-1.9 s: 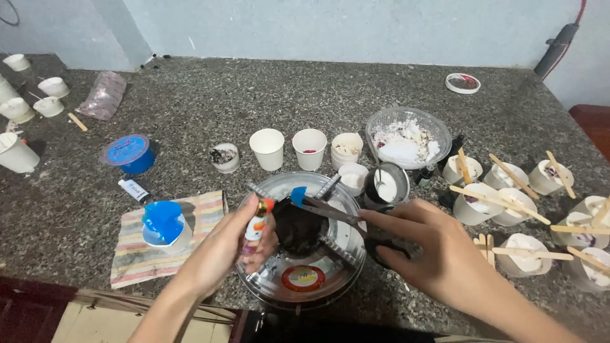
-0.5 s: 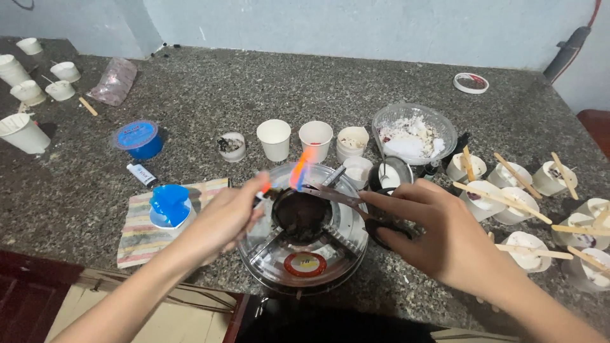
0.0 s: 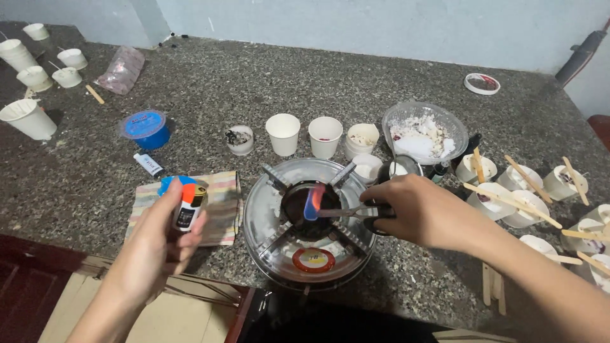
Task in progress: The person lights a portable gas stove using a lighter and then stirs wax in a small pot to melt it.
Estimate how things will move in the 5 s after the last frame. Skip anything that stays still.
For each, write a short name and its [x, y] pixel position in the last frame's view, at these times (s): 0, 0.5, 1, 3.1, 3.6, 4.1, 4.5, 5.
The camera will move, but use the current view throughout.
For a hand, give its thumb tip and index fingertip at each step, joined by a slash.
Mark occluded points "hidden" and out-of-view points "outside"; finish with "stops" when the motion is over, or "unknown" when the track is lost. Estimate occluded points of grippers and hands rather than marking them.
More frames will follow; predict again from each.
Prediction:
white lighter with orange top: [189, 210] [203, 238] [207, 239] [125, 234] [66, 197] [105, 203] stops
black-handled scissors: [358, 212] [357, 209] [389, 217] [163, 226] [168, 237] stops
left hand: [181, 180]/[201, 226] [201, 211]/[211, 265] [200, 213]/[222, 254] [151, 227]/[156, 237] [83, 189]/[81, 220] [71, 207]/[68, 206] [269, 322]/[265, 310] [306, 308]/[294, 327]
right hand: [373, 225]/[361, 206] [366, 219]/[354, 210] [394, 219]/[376, 205] unknown

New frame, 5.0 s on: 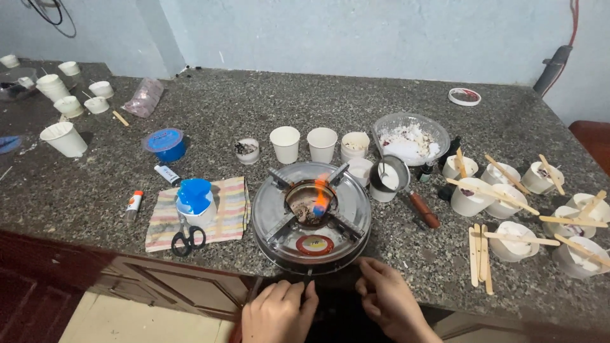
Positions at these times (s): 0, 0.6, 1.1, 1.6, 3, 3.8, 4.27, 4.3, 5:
black-handled scissors: [187, 234] [187, 234] [187, 234] [187, 234] [187, 234] [175, 232] [180, 218] [199, 216] [309, 211]
left hand: [309, 284]/[299, 300] [312, 283]/[299, 300] [313, 283]/[305, 304] [313, 276]/[301, 297] [275, 308]/[271, 313] [185, 235]/[175, 245] [167, 222]/[149, 257] [193, 222]/[180, 246] [321, 216]/[312, 221]
right hand: [363, 259]/[349, 261] [363, 258]/[353, 260] [361, 256]/[359, 261] [359, 258]/[356, 262] [444, 300]/[429, 286] [499, 296]/[490, 277] [383, 282]/[373, 273] [380, 278]/[369, 269] [358, 258]/[358, 265]

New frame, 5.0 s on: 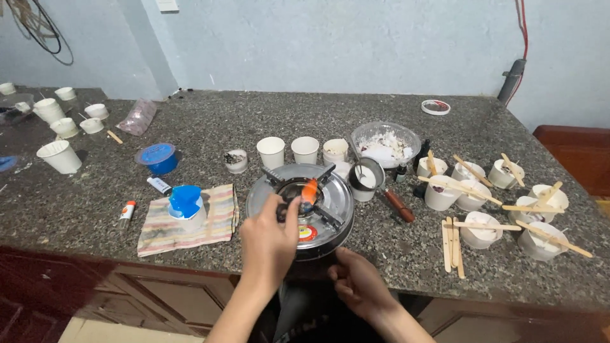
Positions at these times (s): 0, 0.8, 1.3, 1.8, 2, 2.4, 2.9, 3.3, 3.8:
black-handled scissors: [289, 203] [311, 213] [305, 213] [246, 169] [245, 168] [260, 175] [251, 185] [248, 187] [129, 212]
left hand: [296, 202]/[290, 208] [313, 227]/[307, 240] [305, 228]/[298, 239] [245, 169]/[246, 174] [244, 168]/[242, 173] [258, 181]/[256, 182] [254, 202]/[248, 210] [248, 205]/[245, 208] [123, 227]/[101, 254]
right hand: [338, 249]/[338, 256] [336, 247]/[337, 261] [332, 251]/[326, 258] [334, 250]/[327, 256] [334, 250]/[326, 255] [333, 250]/[325, 255] [334, 252]/[324, 255] [335, 251]/[325, 258] [367, 322]/[357, 316]

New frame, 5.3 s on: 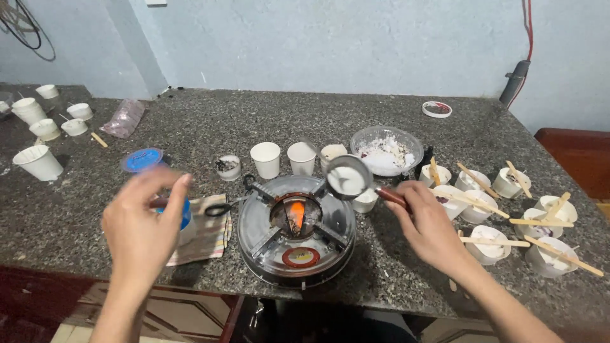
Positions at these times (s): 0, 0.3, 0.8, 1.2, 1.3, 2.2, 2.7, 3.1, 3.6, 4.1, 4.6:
small metal pot with wooden handle: [347, 178] [305, 189] [298, 208] [296, 205] [296, 205] [290, 208] stops
small metal spoon: [327, 166] [290, 182] [280, 206] [278, 200] [279, 201] [273, 202] [271, 204] [275, 202] [275, 194] [278, 182] [276, 191]
left hand: [191, 186]/[184, 177] [220, 193]/[208, 179] [256, 198]/[247, 193] [257, 192]/[259, 187] [258, 191]/[261, 189] [250, 183]/[259, 198] [245, 178]/[263, 199] [257, 178]/[271, 197] [256, 164]/[270, 189] [275, 160]/[279, 185] [266, 195]/[273, 200]
right hand: [388, 204]/[391, 201] [352, 206]/[342, 200] [339, 215]/[333, 211] [338, 208]/[327, 205] [338, 208]/[329, 204] [337, 218]/[328, 213] [335, 223]/[337, 225] [339, 222]/[342, 223] [339, 229]/[350, 228] [333, 222]/[344, 221] [332, 219]/[338, 218]

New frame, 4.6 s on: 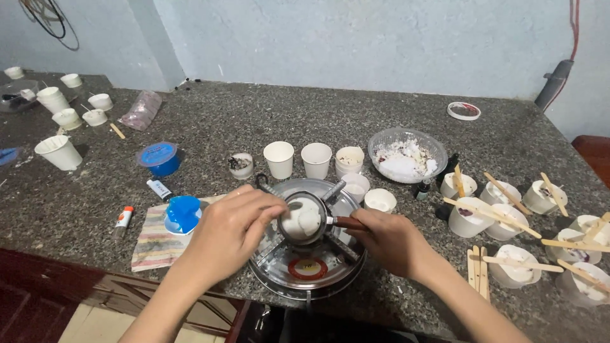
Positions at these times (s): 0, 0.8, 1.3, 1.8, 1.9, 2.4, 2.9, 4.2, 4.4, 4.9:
small metal spoon: [290, 207] [303, 216] [296, 226] [291, 225] [292, 224] [290, 222] [292, 228] [307, 221] [305, 219] [295, 210]
left hand: [279, 209]/[286, 214] [282, 231]/[295, 230] [281, 234]/[290, 240] [279, 222]/[287, 220] [277, 222]/[289, 223] [281, 224]/[288, 222] [281, 235]/[289, 232] [297, 233]/[306, 231] [290, 228]/[297, 229] [287, 218]/[295, 216]
right hand: [348, 232]/[355, 232] [347, 224]/[350, 233] [348, 226]/[348, 232] [349, 235]/[348, 237] [349, 234]/[348, 235] [351, 237]/[350, 237] [354, 238]/[354, 238] [348, 239]/[340, 231] stops

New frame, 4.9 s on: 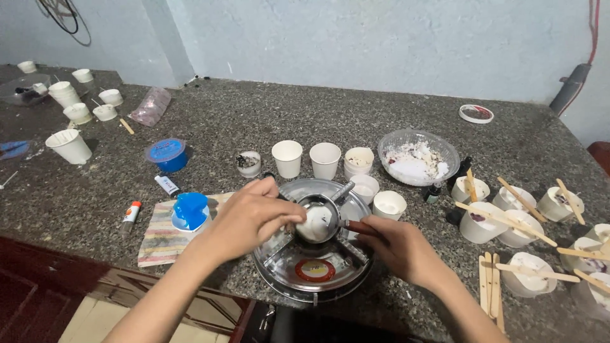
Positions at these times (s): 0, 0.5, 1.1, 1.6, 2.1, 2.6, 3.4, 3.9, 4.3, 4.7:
small metal spoon: [306, 212] [298, 208] [312, 213] [298, 200] [302, 208] [317, 230] [319, 229] [330, 227] [325, 230] [323, 224]
left hand: [297, 219]/[306, 218] [293, 198]/[304, 203] [300, 216]/[304, 227] [298, 189]/[306, 199] [299, 203]/[309, 202] [295, 230]/[306, 228] [297, 231]/[314, 228] [318, 232]/[319, 227] [317, 226]/[321, 222] [315, 223]/[319, 217]

